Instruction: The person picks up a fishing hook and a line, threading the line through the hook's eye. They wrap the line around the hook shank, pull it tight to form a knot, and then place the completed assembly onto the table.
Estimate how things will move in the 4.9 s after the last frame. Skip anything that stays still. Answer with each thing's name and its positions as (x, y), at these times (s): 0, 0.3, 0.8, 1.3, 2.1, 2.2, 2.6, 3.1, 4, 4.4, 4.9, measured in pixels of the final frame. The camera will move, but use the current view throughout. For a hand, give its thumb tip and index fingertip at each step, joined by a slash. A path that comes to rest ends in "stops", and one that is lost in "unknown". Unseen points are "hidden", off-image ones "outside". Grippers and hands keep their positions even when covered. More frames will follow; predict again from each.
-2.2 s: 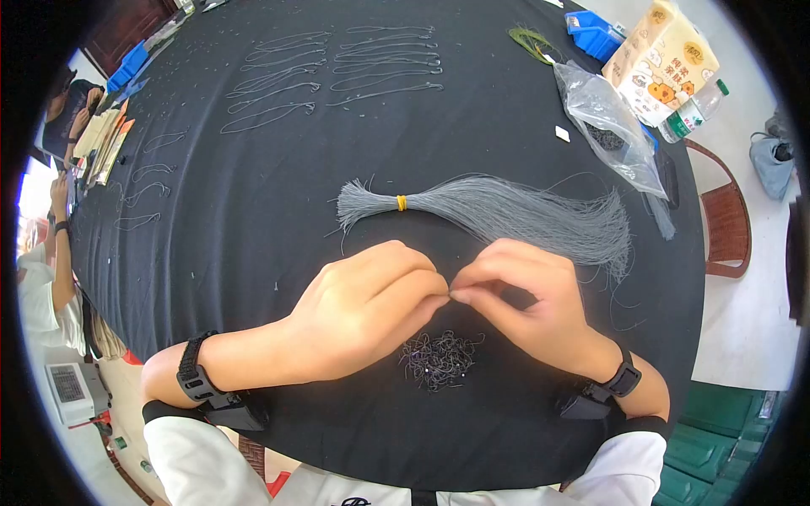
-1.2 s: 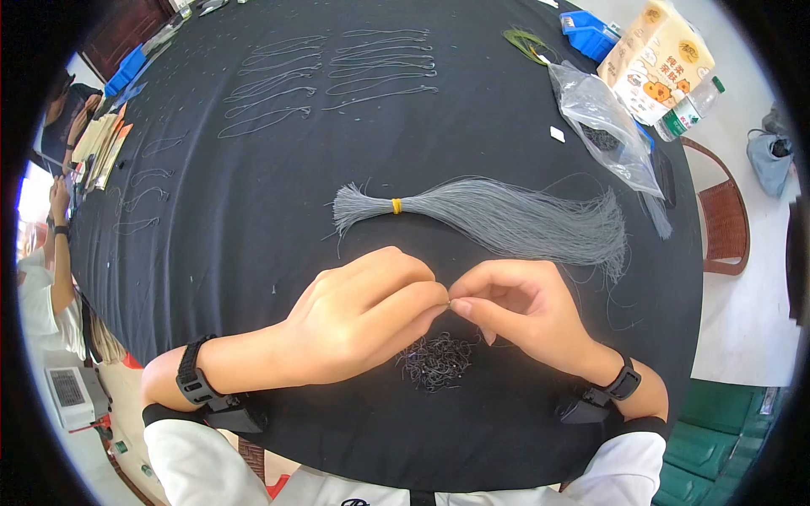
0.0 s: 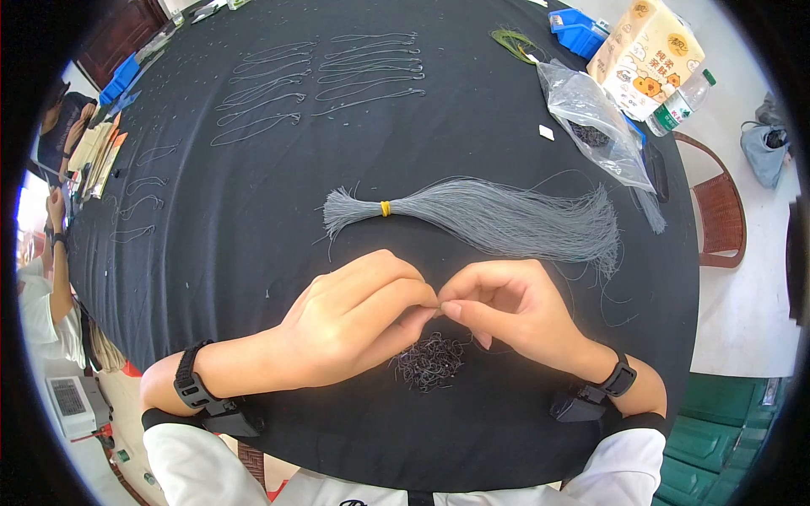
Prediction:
gray fishing line strand: (438, 307) (438, 307) (437, 307) (436, 305) (438, 311) (436, 308) (439, 291) (428, 189) (423, 288) (422, 281) (427, 306)
small dark fishing hook: hidden hidden hidden hidden hidden hidden hidden (633, 297) (425, 308) (424, 304) (424, 299)
right hand: (447, 308)/(438, 310) (448, 307)/(438, 309) (447, 306)/(441, 312) (447, 306)/(442, 312) (447, 311)/(442, 313) (445, 311)/(440, 313) (470, 313)/(463, 306) (640, 291)/(634, 293) (444, 321)/(427, 282) (443, 322)/(429, 287) (449, 315)/(442, 288)

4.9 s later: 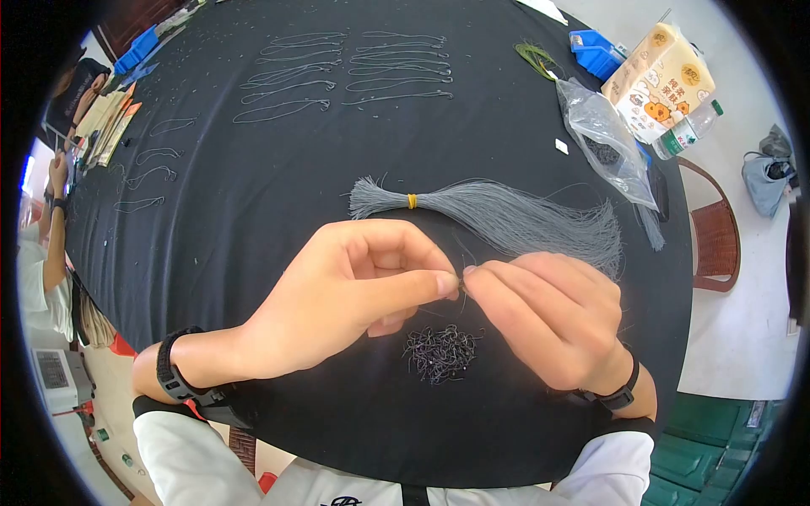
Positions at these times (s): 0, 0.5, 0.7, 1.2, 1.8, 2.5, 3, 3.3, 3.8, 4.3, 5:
gray fishing line strand: (463, 291) (463, 293) (461, 284) (458, 304) (459, 304) (453, 270) (454, 275) (465, 294) (473, 294) (473, 294) (467, 310)
small dark fishing hook: (461, 285) (462, 283) hidden hidden hidden (451, 256) (455, 259) (466, 286) hidden hidden hidden
left hand: (445, 282)/(445, 284) (446, 284)/(449, 283) (445, 280)/(448, 280) (447, 275)/(451, 274) (449, 280)/(450, 281) (435, 260)/(439, 253) (420, 267)/(434, 251) (428, 289)/(445, 274) (441, 308)/(457, 295) (440, 308)/(452, 297) (433, 308)/(449, 294)
right hand: (481, 302)/(482, 274) (492, 290)/(486, 267) (488, 283)/(483, 250) (471, 285)/(461, 274) (477, 294)/(469, 266) (462, 295)/(459, 286) (460, 313)/(461, 298) (482, 303)/(488, 291) (488, 285)/(490, 274) (487, 288)/(490, 278) (465, 327)/(460, 306)

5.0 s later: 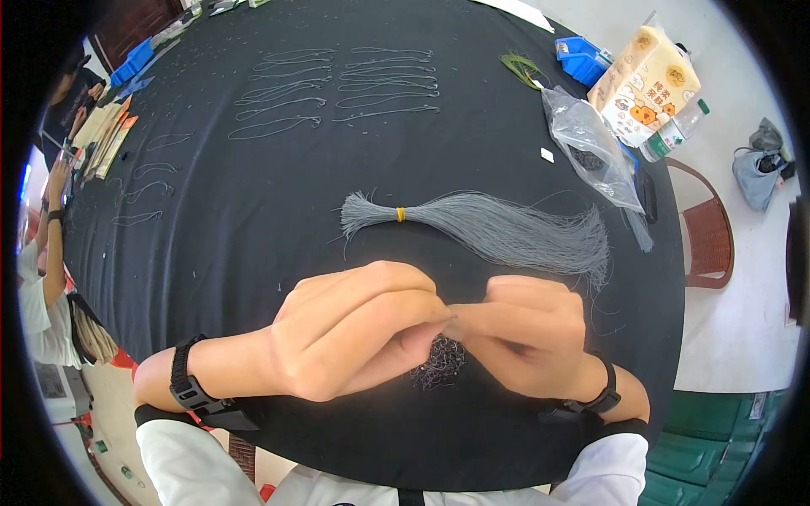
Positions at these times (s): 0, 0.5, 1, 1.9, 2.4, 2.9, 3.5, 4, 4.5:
gray fishing line strand: (453, 316) (477, 293) (458, 301) (459, 300) (459, 300) (471, 304) (453, 305) (467, 291) (455, 309)
small dark fishing hook: hidden (454, 316) (463, 331) (464, 334) (467, 335) (464, 328) (460, 319) (472, 341) hidden
left hand: (422, 316)/(434, 302) (425, 317)/(435, 305) (436, 330)/(445, 318) (430, 329)/(441, 323) (429, 333)/(445, 320) (425, 324)/(438, 315) (419, 314)/(433, 309) (437, 339)/(445, 329) (431, 333)/(449, 326)
right hand: (452, 333)/(446, 314) (487, 364)/(472, 331) (479, 309)/(476, 289) (488, 320)/(487, 293) (480, 310)/(479, 292) (475, 359)/(462, 338) (457, 343)/(453, 325) (499, 325)/(494, 297) (472, 326)/(470, 308)

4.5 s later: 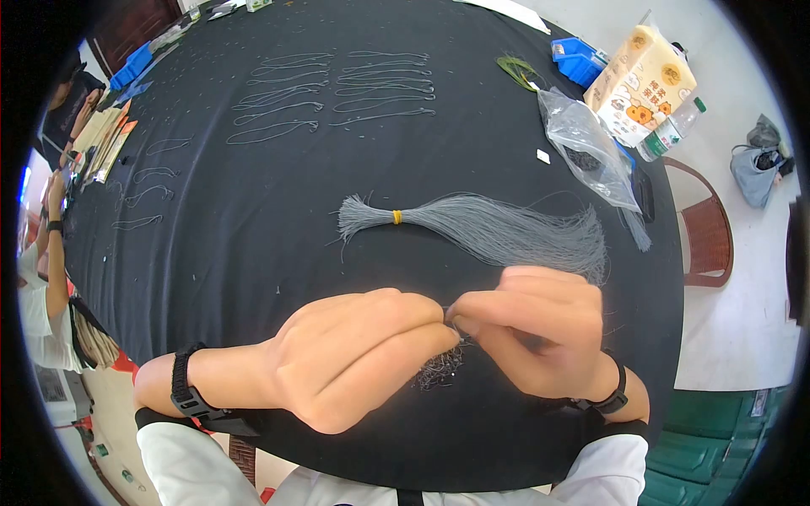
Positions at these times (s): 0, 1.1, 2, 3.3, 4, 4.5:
gray fishing line strand: (447, 309) (461, 302) (459, 310) (482, 345) (452, 299) (456, 303)
small dark fishing hook: hidden (470, 342) hidden (460, 329) (455, 299) (450, 295)
left hand: (424, 333)/(441, 324) (435, 345)/(446, 332) (414, 324)/(428, 313) (419, 328)/(433, 318) (422, 308)/(432, 292) (399, 288)/(442, 261)
right hand: (465, 326)/(462, 307) (490, 327)/(488, 298) (459, 363)/(454, 350) (459, 274)/(436, 252) (475, 306)/(460, 303) (472, 310)/(461, 301)

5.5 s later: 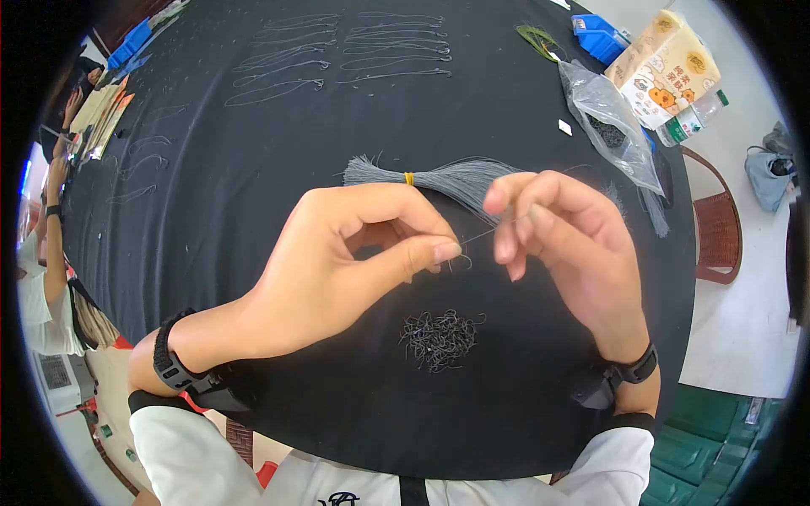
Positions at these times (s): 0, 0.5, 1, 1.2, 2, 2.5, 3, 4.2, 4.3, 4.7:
gray fishing line strand: (478, 237) (494, 214) (547, 206) (548, 212) (526, 196) (481, 265) (468, 277) (500, 253) (501, 258) (484, 253)
small dark fishing hook: (462, 262) (458, 246) hidden hidden hidden hidden (469, 278) hidden hidden hidden
left hand: (443, 253)/(446, 250) (442, 241)/(444, 240) (442, 253)/(441, 252) (443, 256)/(445, 254) (430, 231)/(439, 224) (423, 265)/(451, 251) (424, 274)/(439, 255) (410, 268)/(427, 255) (409, 267)/(426, 254) (404, 252)/(424, 230)
right hand: (537, 201)/(522, 221) (684, 140)/(656, 112) (740, 153)/(729, 121) (747, 158)/(736, 126) (743, 153)/(729, 121) (593, 223)/(577, 177) (477, 283)/(471, 288) (608, 167)/(573, 201) (608, 165)/(585, 213) (591, 168)/(555, 211)

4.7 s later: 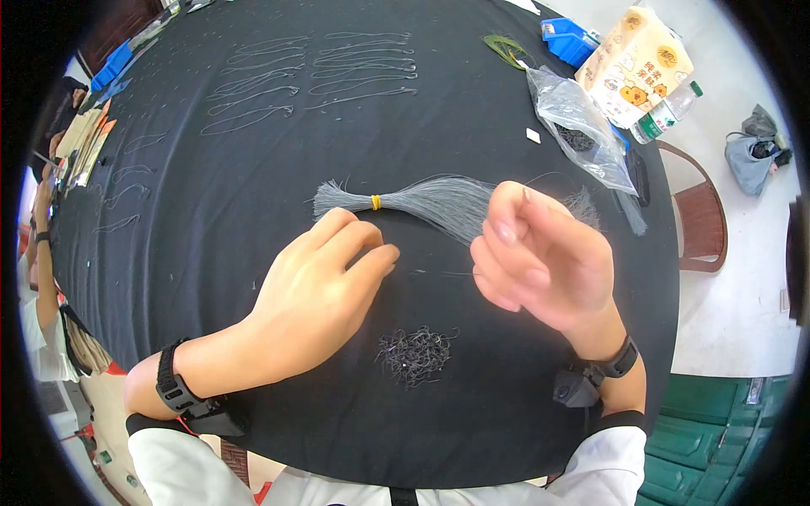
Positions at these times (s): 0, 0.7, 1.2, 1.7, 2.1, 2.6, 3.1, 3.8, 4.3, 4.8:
gray fishing line strand: (443, 273) (430, 279) (443, 242) (409, 288) (390, 308) (389, 293) (417, 267) (416, 277) stops
small dark fishing hook: hidden hidden hidden hidden hidden (404, 293) (432, 271) (426, 279) (421, 286) (426, 282)
left hand: (372, 274)/(388, 253) (405, 285)/(419, 283) (398, 263)/(404, 263) (389, 291)/(390, 290) (373, 293)/(371, 295) (390, 298)/(388, 284) (394, 277)/(392, 267) (392, 285)/(401, 273) stops
right hand: (543, 183)/(504, 230) (444, 275)/(429, 216) (493, 231)/(490, 226) (413, 306)/(410, 272) (406, 332)/(404, 319) (412, 291)/(415, 290) (438, 267)/(436, 268) (437, 286)/(435, 282) (428, 290)/(425, 291) (439, 287)/(439, 285)

